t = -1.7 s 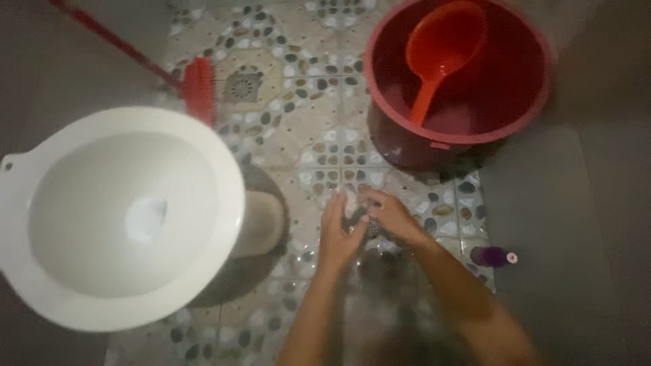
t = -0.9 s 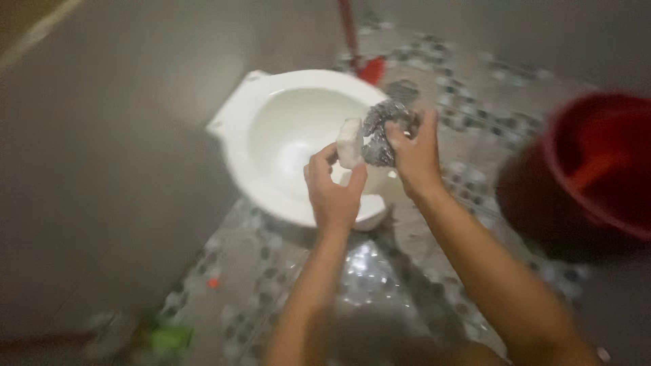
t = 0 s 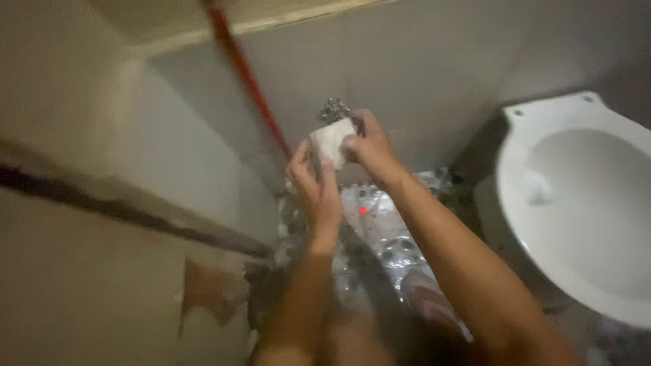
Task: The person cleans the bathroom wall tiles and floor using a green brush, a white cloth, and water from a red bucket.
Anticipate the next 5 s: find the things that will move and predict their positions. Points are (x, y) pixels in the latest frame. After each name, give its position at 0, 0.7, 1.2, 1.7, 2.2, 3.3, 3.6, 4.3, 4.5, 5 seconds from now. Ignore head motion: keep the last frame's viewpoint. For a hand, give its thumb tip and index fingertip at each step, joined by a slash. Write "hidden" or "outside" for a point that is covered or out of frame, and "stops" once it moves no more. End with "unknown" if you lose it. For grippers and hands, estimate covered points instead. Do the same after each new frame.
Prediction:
white sponge pad: (334, 141) (190, 172) (160, 168) (132, 146) (133, 127) (165, 90) (186, 123) (207, 157) (191, 180) (188, 184)
steel wool scourer: (336, 111) (160, 150) (138, 150) (103, 146) (112, 122) (144, 87) (169, 123) (189, 147) (170, 183) (165, 185)
left hand: (329, 162)/(309, 141) (200, 182)/(164, 181) (187, 211)/(150, 196) (190, 208)/(159, 198) (192, 208)/(158, 191) (205, 201)/(178, 186) (201, 198)/(172, 182) (225, 218)/(203, 201) (232, 216)/(206, 210) (231, 218)/(210, 208)
right hand: (345, 148)/(351, 117) (207, 170)/(197, 145) (169, 163)/(138, 146) (135, 173)/(104, 156) (135, 140)/(117, 112) (189, 124)/(151, 88) (194, 146)/(171, 113) (214, 174)/(206, 158) (195, 188)/(193, 180) (188, 201)/(187, 201)

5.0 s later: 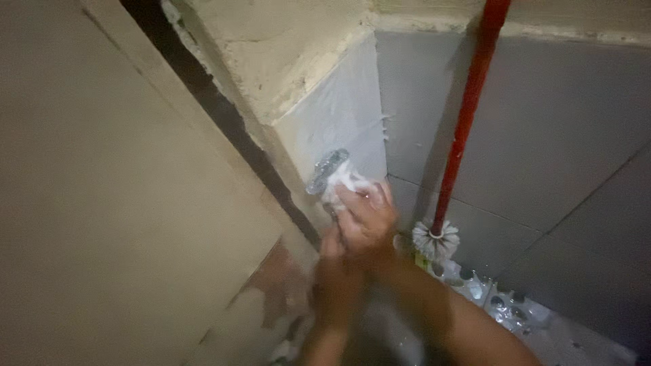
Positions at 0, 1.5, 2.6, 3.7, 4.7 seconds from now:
white sponge pad: (347, 183) (392, 178) (369, 218) (379, 223) (390, 173)
steel wool scourer: (327, 171) (382, 166) (362, 214) (375, 216) (378, 169)
left hand: (358, 240)/(344, 215) (371, 231)/(357, 192) (371, 267)/(360, 253) (369, 268)/(356, 252) (379, 237)/(361, 216)
right hand: (335, 199)/(335, 201) (383, 189)/(388, 171) (370, 223)/(373, 219) (377, 225)/(383, 217) (382, 176)/(385, 165)

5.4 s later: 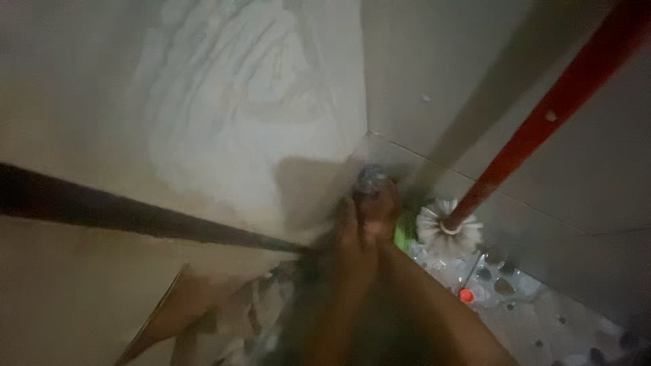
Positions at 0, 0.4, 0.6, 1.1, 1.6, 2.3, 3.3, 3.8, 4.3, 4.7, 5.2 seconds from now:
white sponge pad: (373, 183) (369, 184) (366, 184) (359, 185) (361, 219) (355, 217) (383, 200) (366, 208) (373, 201) (378, 196) (378, 189)
steel wool scourer: (368, 177) (380, 186) (372, 198) (350, 181) (349, 229) (344, 221) (376, 205) (355, 222) (332, 261) (370, 209) (333, 252)
left hand: (367, 230)/(349, 201) (365, 241)/(351, 220) (357, 255)/(344, 235) (337, 277)/(325, 256) (335, 285)/(326, 266) (333, 297)/(306, 265) (333, 287)/(312, 264) (332, 288)/(313, 265) (335, 300)/(315, 274) stops
right hand: (364, 194)/(371, 186) (360, 211)/(366, 205) (355, 216)/(364, 208) (356, 197)/(363, 190) (354, 232)/(363, 220) (349, 223)/(350, 215) (374, 210)/(375, 204) (351, 235)/(350, 229) (339, 264)/(338, 260) (371, 218)/(369, 211) (329, 258)/(333, 249)

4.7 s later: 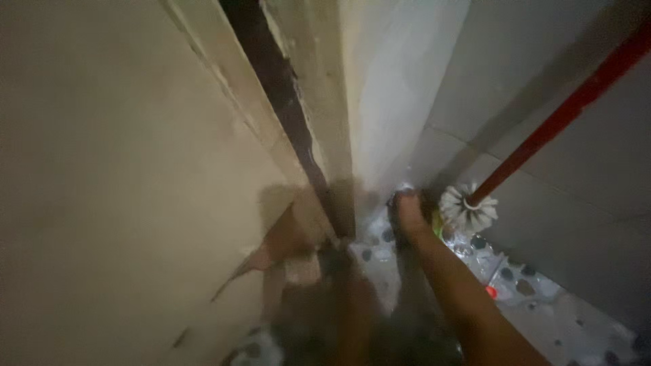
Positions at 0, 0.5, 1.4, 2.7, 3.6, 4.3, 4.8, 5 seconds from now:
white sponge pad: (405, 190) (413, 177) (445, 126) outside outside outside outside (648, 227)
steel wool scourer: (396, 201) (364, 230) (438, 104) outside outside outside (632, 206) (598, 219)
left hand: (364, 264)/(347, 242) (368, 262)/(351, 239) (432, 205)/(404, 159) outside outside outside (617, 199)/(624, 174) (555, 205)/(544, 174)
right hand: (396, 209)/(394, 203) (360, 235)/(364, 228) (431, 130)/(450, 103) outside outside outside outside (622, 247)/(623, 231)

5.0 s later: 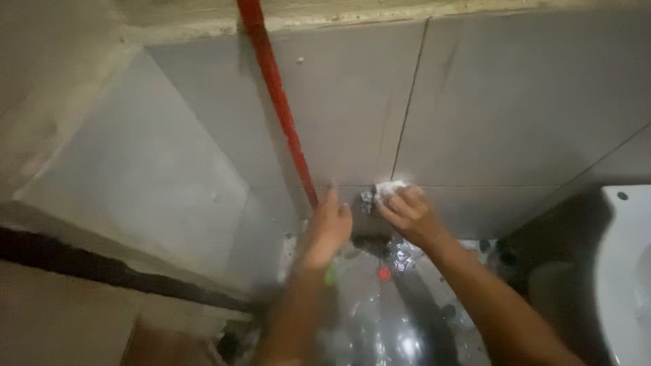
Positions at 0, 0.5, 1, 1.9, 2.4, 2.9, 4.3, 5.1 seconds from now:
white sponge pad: (390, 192) (333, 200) (352, 231) (232, 177) (278, 197) (265, 188) (336, 256) (381, 273)
steel wool scourer: (367, 201) (350, 215) (336, 227) (226, 185) (270, 203) (251, 198) (324, 254) hidden
left hand: (342, 207)/(330, 189) (324, 211)/(316, 193) (323, 230)/(324, 232) (254, 227)/(253, 220) (264, 227)/(262, 219) (265, 231)/(266, 222) (309, 244)/(305, 248) (367, 195)/(344, 177)
right hand: (388, 210)/(380, 202) (337, 223)/(328, 215) (353, 241)/(353, 221) (235, 199)/(238, 196) (288, 212)/(285, 207) (273, 203)/(269, 196) (340, 263)/(337, 249) (398, 206)/(403, 173)

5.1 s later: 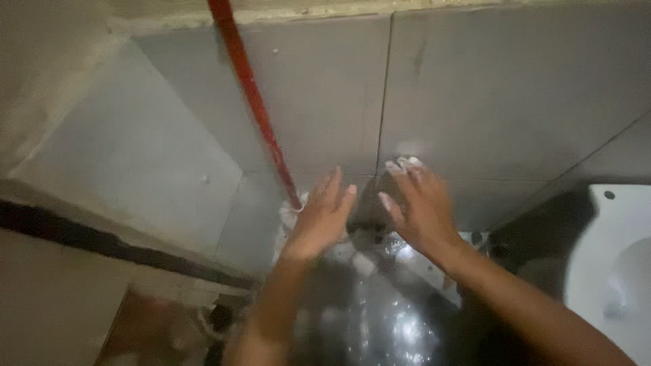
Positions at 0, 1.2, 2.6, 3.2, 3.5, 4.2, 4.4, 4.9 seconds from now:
left hand: (353, 191)/(335, 173) (352, 182)/(341, 150) unknown
right hand: (382, 203)/(388, 171) (496, 158)/(505, 126) unknown

